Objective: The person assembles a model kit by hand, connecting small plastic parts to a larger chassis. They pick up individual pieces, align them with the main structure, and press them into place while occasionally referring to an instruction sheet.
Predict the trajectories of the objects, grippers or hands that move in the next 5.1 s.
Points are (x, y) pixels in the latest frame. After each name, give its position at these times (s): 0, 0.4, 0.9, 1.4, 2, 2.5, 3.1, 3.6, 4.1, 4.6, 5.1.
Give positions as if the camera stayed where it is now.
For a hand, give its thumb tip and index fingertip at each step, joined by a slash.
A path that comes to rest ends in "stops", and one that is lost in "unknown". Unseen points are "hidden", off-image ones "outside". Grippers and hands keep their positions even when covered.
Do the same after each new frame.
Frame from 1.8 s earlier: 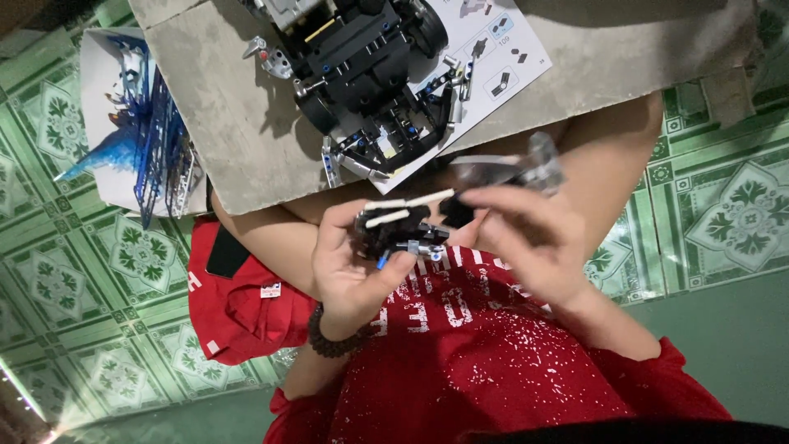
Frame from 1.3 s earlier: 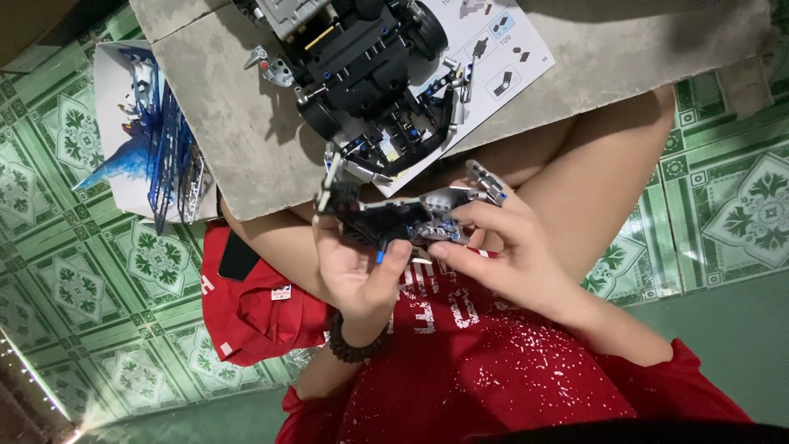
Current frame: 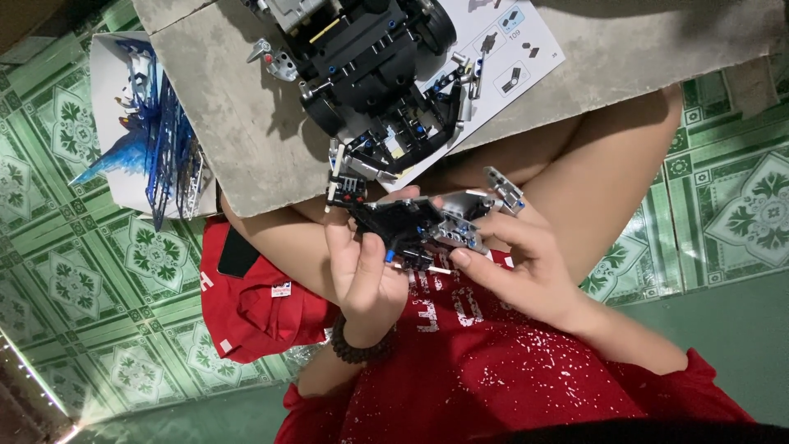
black brick assembly with cream axles: (390, 222) (400, 229) (401, 234) (402, 245) (400, 267) (400, 261) (404, 234) stops
silver panel assembly with black end: (475, 202) (483, 195) (478, 199) (479, 207) (476, 208) (469, 223) (496, 205) (478, 227) stops
silver-grey beam assembly: (456, 232) (470, 234) (468, 238) (469, 245) (464, 254) (452, 266) (457, 272) (452, 261) stops
small black connector with blue pin: (391, 254) (408, 263) (406, 270) (412, 282) (417, 294) (403, 293) (393, 262) (385, 261) (393, 268) (392, 269) (399, 259)
left hand: (367, 237)/(355, 185) (393, 247)/(366, 196) (391, 247)/(370, 199) (388, 258)/(362, 219) (442, 288)/(382, 246) (425, 283)/(380, 223) (420, 262)/(387, 193) (410, 260)/(369, 186) (373, 230)/(393, 204) (369, 237)/(381, 211) (421, 260)/(392, 201)
right hand: (451, 252)/(456, 250) (451, 251)/(453, 235) (460, 256)/(460, 241) (460, 263)/(459, 247) (462, 268)/(457, 244) (464, 293)/(454, 256) (486, 283)/(477, 256) (461, 275)/(460, 279) (474, 259)/(473, 281) (473, 258)/(471, 276) (475, 252)/(474, 275)

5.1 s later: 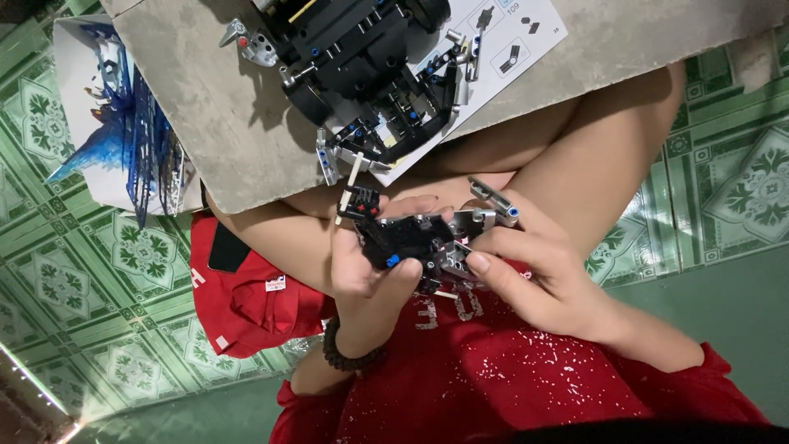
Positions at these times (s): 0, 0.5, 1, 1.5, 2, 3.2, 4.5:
black brick assembly with cream axles: (397, 237) (390, 239) (385, 235) (379, 230) (411, 216) (427, 217) (434, 211)
silver panel assembly with black end: (476, 218) (474, 214) (475, 205) (538, 30) outside (512, 164) (485, 159)
silver-grey beam assembly: (455, 260) (452, 255) (461, 249) (468, 92) (492, 57) stops
small black connector with blue pin: (393, 260) (390, 266) (387, 262) (373, 257) (396, 236) (423, 247) (437, 251)
left hand: (416, 261)/(383, 197) (415, 258)/(368, 201) (419, 264)/(342, 192) (396, 260)/(331, 173) (425, 243)/(376, 147) (446, 245)/(388, 166) (419, 248)/(406, 166)
right hand: (474, 251)/(473, 274) (478, 251)/(477, 272) (479, 241)/(472, 262) (503, 70)/(510, 84) (520, 19)/(528, 35) (460, 245)/(480, 186) (464, 233)/(462, 196)

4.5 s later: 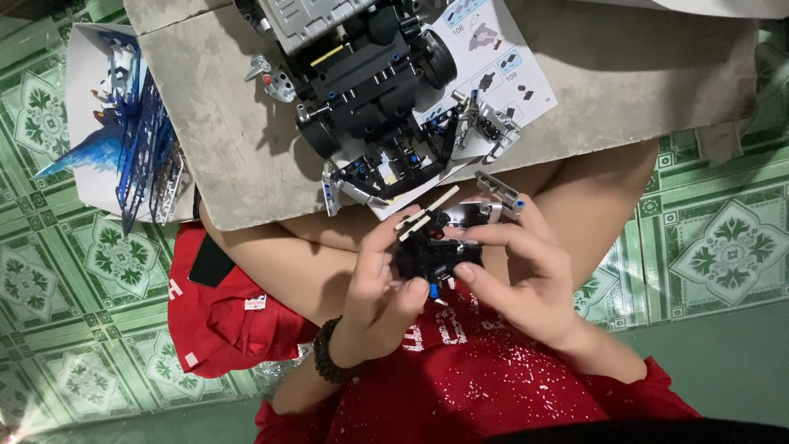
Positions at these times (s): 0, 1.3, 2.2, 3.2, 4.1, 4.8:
black brick assembly with cream axles: (434, 253) (431, 253) (432, 240) (427, 230) (430, 229) (439, 227)
silver panel assembly with black end: (481, 212) (484, 223) (481, 207) (480, 206) (467, 199) (475, 187)
small black connector with blue pin: (434, 289) (425, 283) (424, 263) (422, 252) stops
left hand: (418, 285)/(412, 212) (441, 284)/(416, 219) (439, 261)/(420, 207) (426, 264)/(410, 205) (428, 263)/(419, 199) (438, 260)/(434, 236)
right hand: (458, 275)/(460, 242) (459, 280)/(461, 249) (464, 251)/(459, 236) (458, 258)/(455, 241) (458, 260)/(455, 250) (455, 270)/(460, 241)

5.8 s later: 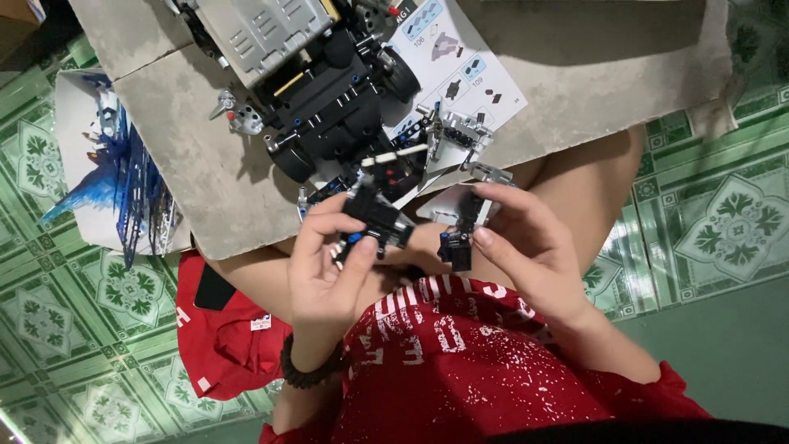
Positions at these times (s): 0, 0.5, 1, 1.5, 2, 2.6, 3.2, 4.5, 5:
black brick assembly with cream axles: (376, 216) (303, 235) (302, 241) (305, 246) (315, 234) (323, 235) (358, 255) (403, 274) (314, 275)
silver panel assembly with black end: (464, 210) (445, 213) (383, 226) (372, 220) (382, 220) (417, 215) (415, 248) (458, 249) (451, 223)
small black connector with blue pin: (355, 239) (295, 274) (331, 272) (337, 272) (335, 270) (325, 271) (351, 287) hidden (337, 304)
left hand: (368, 251)/(357, 230) (323, 273)/(294, 261) (341, 277)/(329, 270) (348, 278)/(335, 271) (356, 279)/(344, 259) (337, 275)/(343, 265) (353, 293)/(372, 290) (384, 267)/(414, 241) (339, 315)/(341, 285)
right hand: (479, 242)/(476, 192) (449, 253)/(455, 193) (388, 274)/(409, 199) (370, 270)/(386, 214) (383, 269)/(398, 213) (413, 268)/(433, 205) (412, 301)/(428, 243) (468, 311)/(467, 258) (441, 265)/(551, 172)

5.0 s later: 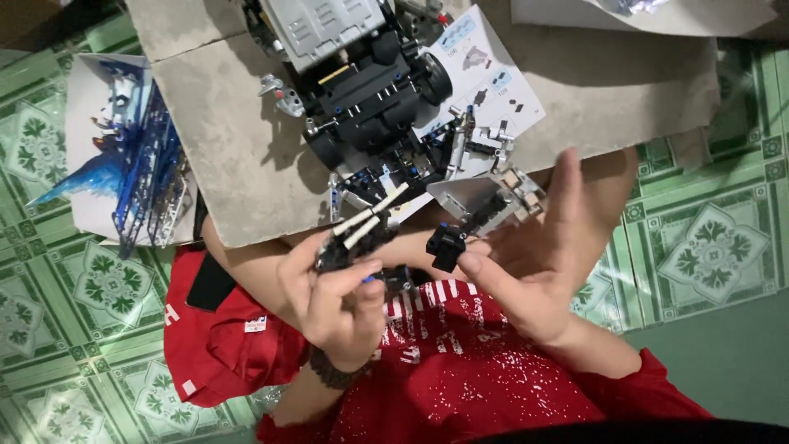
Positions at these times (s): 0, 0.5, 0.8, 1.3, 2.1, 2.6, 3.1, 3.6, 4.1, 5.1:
black brick assembly with cream axles: (357, 244) (381, 236) (383, 242) (379, 234) (274, 186) stops
silver panel assembly with black end: (481, 207) (469, 198) (471, 201) (477, 197) (492, 194) (475, 194) (460, 203) (456, 203) (417, 213) (428, 214)
small black connector with blue pin: (374, 277) (388, 272) (395, 278) (402, 276) (413, 262) (399, 264) (387, 262) (383, 258) (354, 262) (379, 253)
left hand: (379, 283)/(374, 263) (403, 268)/(378, 253) (413, 278)/(383, 263) (419, 282)/(391, 256) (278, 206)/(249, 183) (319, 263)/(343, 227) (385, 278)/(389, 238) (380, 266)/(363, 258) (363, 270)/(342, 271) (370, 276)/(366, 260)
right hand: (467, 249)/(576, 160) (435, 284)/(537, 171) (428, 283)/(536, 175) (438, 273)/(541, 172) (448, 257)/(566, 181) (444, 259)/(539, 183) (438, 270)/(509, 193) (437, 273)/(517, 188) (422, 301)/(449, 205) (425, 262)/(456, 188)

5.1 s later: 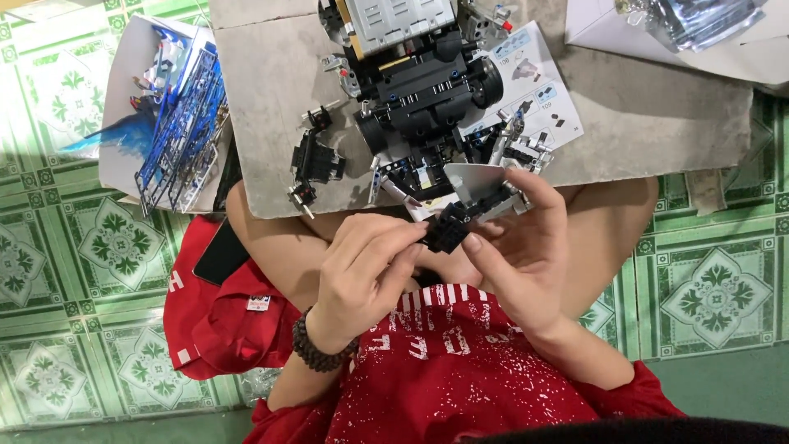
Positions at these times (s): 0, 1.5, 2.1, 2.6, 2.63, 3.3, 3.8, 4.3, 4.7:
silver panel assembly with black end: (481, 197) (464, 188) (482, 183) (475, 192) (475, 193) (487, 205) (485, 205) (486, 220) (465, 247)
small black connector with blue pin: (430, 227) (404, 216) (406, 242) (384, 233) (386, 232) (421, 237) (410, 230) stops
left hand: (419, 248)/(422, 229) (402, 233)/(392, 212) (403, 253)/(400, 214) (382, 246)/(392, 222) (387, 246)/(396, 223) (428, 242)/(435, 222) (415, 249)/(421, 213) (424, 256)/(413, 246) (408, 250)/(409, 241)
right hand: (469, 244)/(514, 174) (449, 283)/(509, 183) (464, 276)/(526, 181) (465, 277)/(515, 187) (467, 274)/(515, 187) (470, 250)/(519, 190) (465, 240)/(527, 191) (452, 252)/(512, 206) (435, 266)/(463, 236)

